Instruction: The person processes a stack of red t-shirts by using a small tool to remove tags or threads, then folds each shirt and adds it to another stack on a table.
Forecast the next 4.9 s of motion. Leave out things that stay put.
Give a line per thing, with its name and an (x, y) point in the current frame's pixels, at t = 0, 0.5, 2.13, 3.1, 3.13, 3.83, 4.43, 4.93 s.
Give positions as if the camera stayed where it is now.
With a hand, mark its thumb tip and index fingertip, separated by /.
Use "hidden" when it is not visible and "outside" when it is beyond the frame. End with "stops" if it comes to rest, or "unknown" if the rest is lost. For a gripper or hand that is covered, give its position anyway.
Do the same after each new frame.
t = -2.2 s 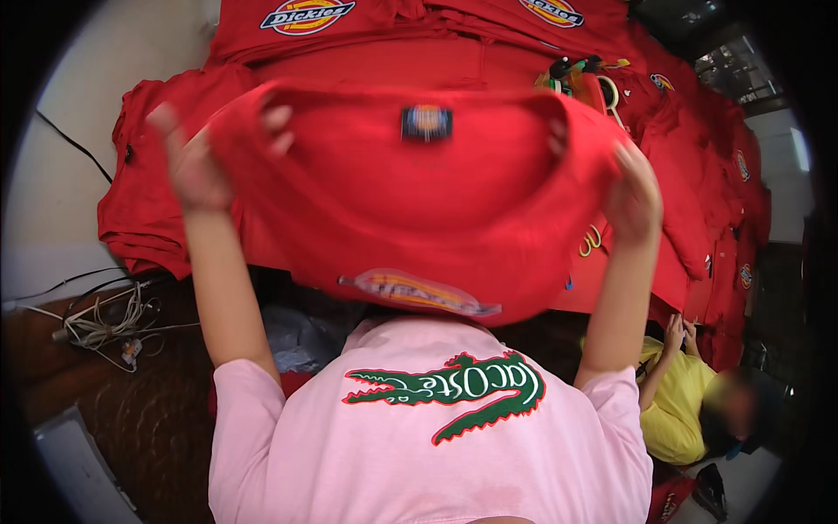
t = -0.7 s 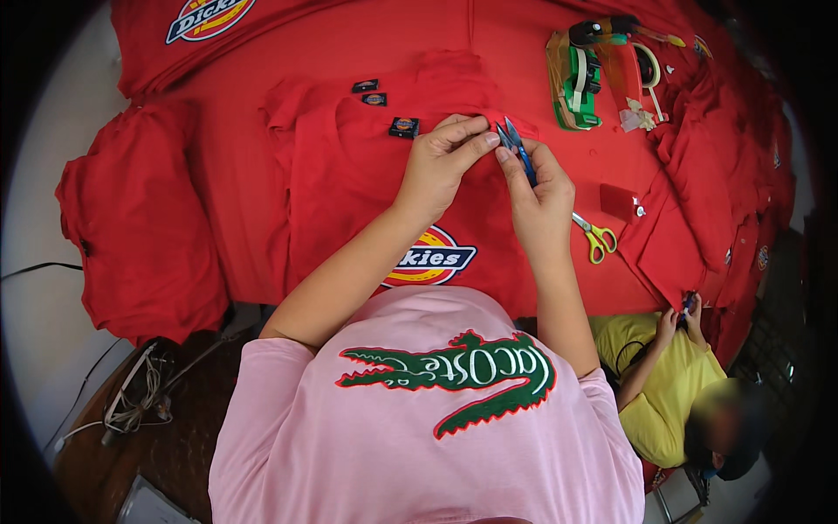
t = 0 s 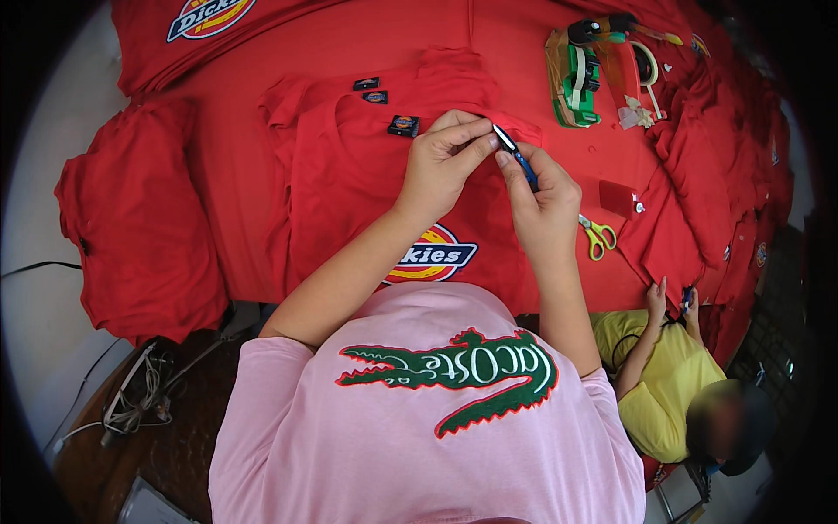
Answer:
red tank top with Dickies logo: (377, 210) (376, 210) (405, 224) (403, 299) (396, 306) (375, 422) outside (439, 455)
blue thread snips: (517, 156) (529, 154) (571, 195) (569, 249) stops
left hand: (491, 142)/(497, 129) (493, 144)/(497, 130) (345, 142)/(329, 108) (294, 301)/(272, 288) (289, 308)/(267, 297) outside (251, 509)/(240, 510) (272, 440)/(259, 438)
right hand: (503, 158)/(509, 154) (515, 154)/(515, 152) (564, 195)/(575, 189) (548, 314)/(566, 316) (542, 325)/(560, 325) (429, 346)/(431, 321) outside/(656, 519) (570, 427)/(588, 420)

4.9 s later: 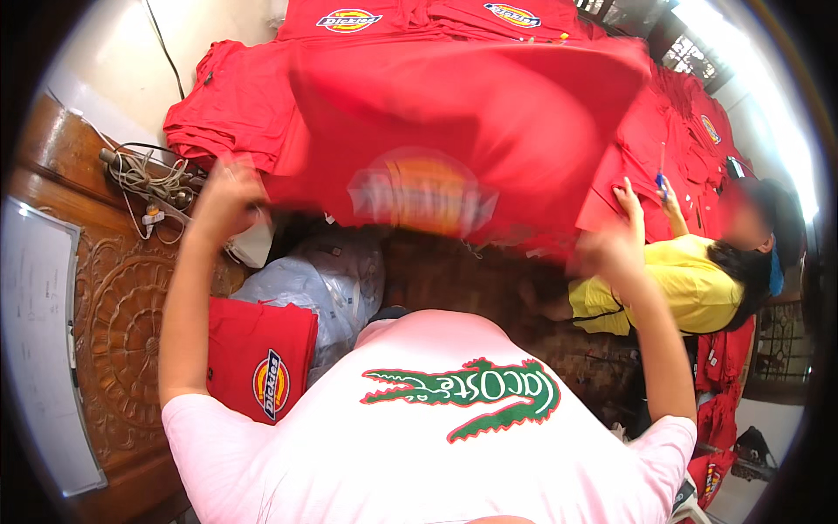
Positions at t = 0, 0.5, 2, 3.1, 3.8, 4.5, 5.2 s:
red tank top with Dickies logo: (439, 151) (416, 198) (408, 150) (410, 145) (412, 154) (414, 149) (413, 143)
left hand: (260, 209)/(253, 196) (278, 175)/(276, 159) (346, 112)/(345, 115) (355, 73)/(376, 79) (354, 74)/(374, 89) (323, 173)/(321, 172) (390, 127)/(378, 105)
right hand: (583, 274)/(599, 262) (578, 157)/(576, 129) (479, 155)/(493, 153) (480, 90)/(471, 96) (481, 88)/(474, 96) (511, 179)/(522, 184) (442, 132)/(446, 112)

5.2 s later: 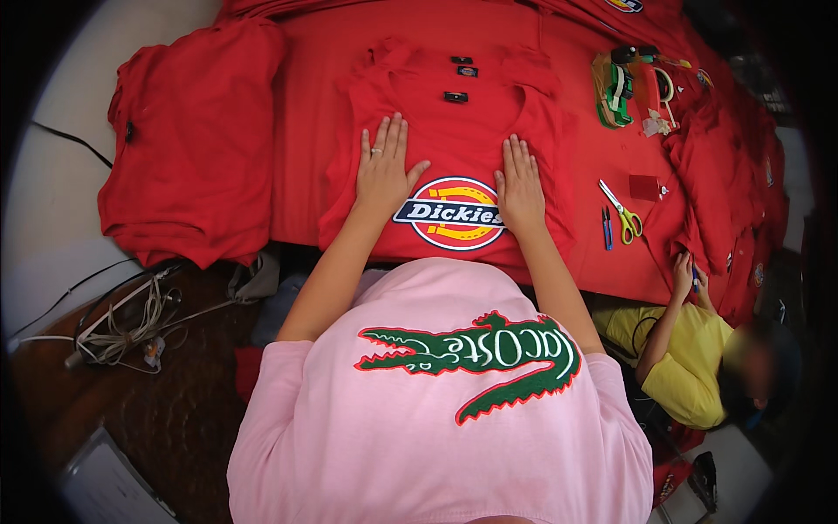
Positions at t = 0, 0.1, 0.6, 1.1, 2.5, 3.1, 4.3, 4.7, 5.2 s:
red tank top with Dickies logo: (453, 170) (453, 170) (453, 170) (453, 170) (453, 170) (473, 197) (447, 189) (448, 193) (453, 188)
left hand: (425, 160)/(403, 122) (421, 137)/(394, 99) (414, 104)/(385, 64) (389, 209)/(370, 172) (380, 179)/(375, 171) (515, 114)/(504, 110) (377, 141)/(362, 118) (358, 105)/(347, 106) (426, 202)/(419, 169)
right hand: (499, 171)/(506, 141) (503, 155)/(512, 125) (518, 98)/(521, 74) (500, 232)/(509, 202) (591, 183)/(583, 179) (547, 118)/(541, 121) (530, 129)/(549, 105) (500, 179)/(522, 148) (490, 205)/(499, 174)

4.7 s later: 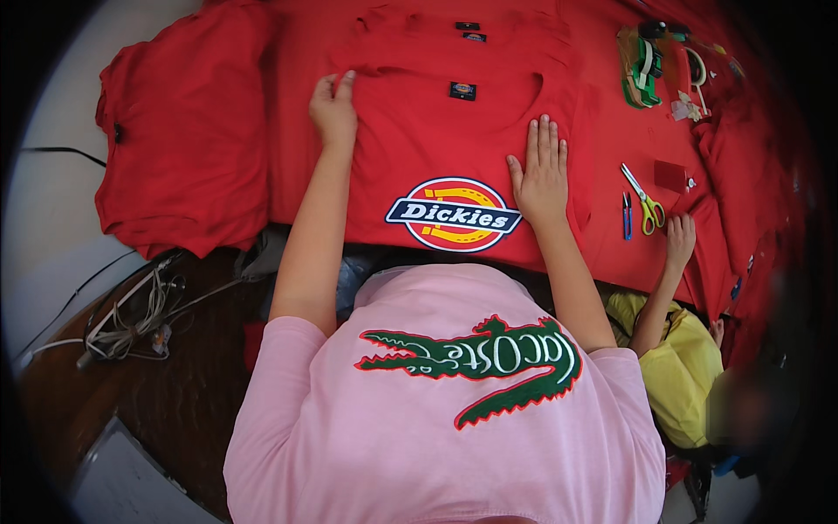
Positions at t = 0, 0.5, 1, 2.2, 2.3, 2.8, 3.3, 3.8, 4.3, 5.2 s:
red tank top with Dickies logo: (456, 168) (460, 163) (460, 163) (450, 141) (448, 142) (463, 161) hidden outside outside outside
left hand: (355, 76)/(344, 77) (429, 180)/(421, 144) (420, 101)/(386, 58) (328, 210)/(320, 211) (323, 209)/(318, 212) (262, 236)/(283, 208) unknown
right hand: (512, 156)/(537, 123) (499, 184)/(510, 151) (549, 95)/(561, 71) (564, 235)/(576, 235) (564, 236)/(576, 240) (665, 257)/(662, 241) unknown

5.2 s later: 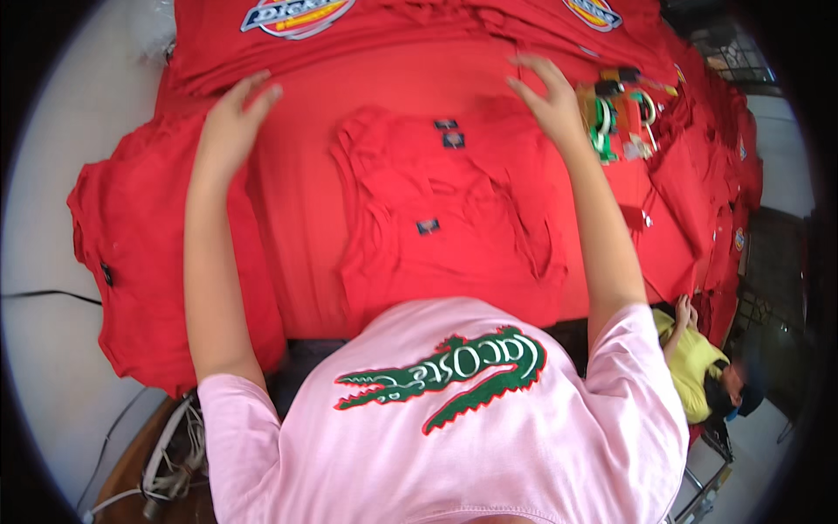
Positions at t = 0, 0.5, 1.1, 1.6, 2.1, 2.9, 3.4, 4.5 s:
inside-out red tank top: (445, 269) (445, 269) (474, 363) (513, 428) (447, 270) (445, 257) (443, 266) (486, 251)
left hand: (273, 93)/(261, 82) (410, 300)/(403, 282) (427, 434)/(432, 412) outside (348, 221)/(331, 204) (360, 294)/(354, 299) (355, 308)/(351, 310) (380, 198)/(368, 174)
right hand: (514, 80)/(518, 62) (531, 280)/(543, 275) (553, 358)/(544, 350) (603, 380)/(564, 355) (601, 254)/(599, 219) (546, 307)/(545, 293) (549, 307)/(550, 291) (633, 203)/(641, 179)

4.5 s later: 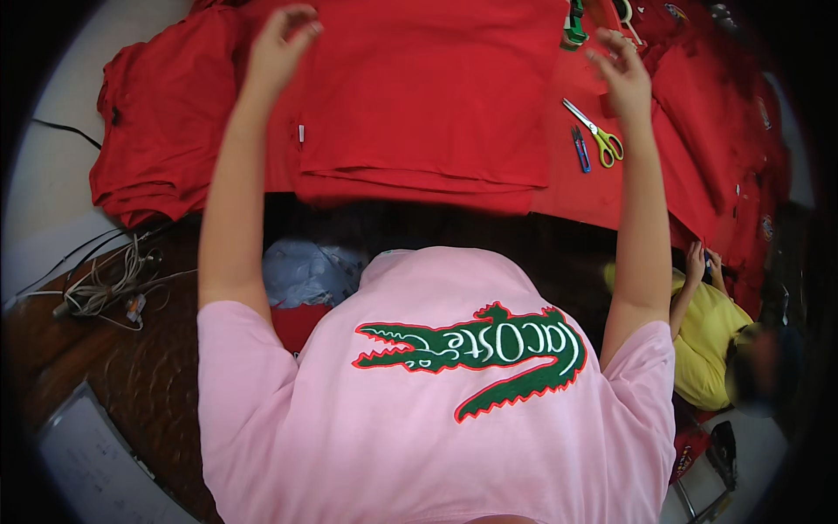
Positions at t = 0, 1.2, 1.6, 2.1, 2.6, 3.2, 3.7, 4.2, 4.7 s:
inside-out red tank top: (426, 92) (415, 77) (413, 61) (415, 76) (436, 69) (433, 81) (425, 71) (478, 55) (465, 128)
left hand: (309, 25)/(305, 14) (295, 111)/(290, 101) (414, 127)/(418, 99) (369, 142)/(350, 103) (365, 109)/(364, 92) (399, 185)/(394, 178) (423, 160)/(417, 139) (425, 61)/(434, 48) (408, 146)/(418, 86)
right hand: (597, 54)/(604, 35) (574, 123)/(575, 117) (479, 117)/(474, 91) (497, 142)/(501, 114) (577, 122)/(578, 112) (568, 161)/(571, 156) (475, 120)/(478, 100) (576, 115)/(600, 36) (526, 113)/(504, 109)

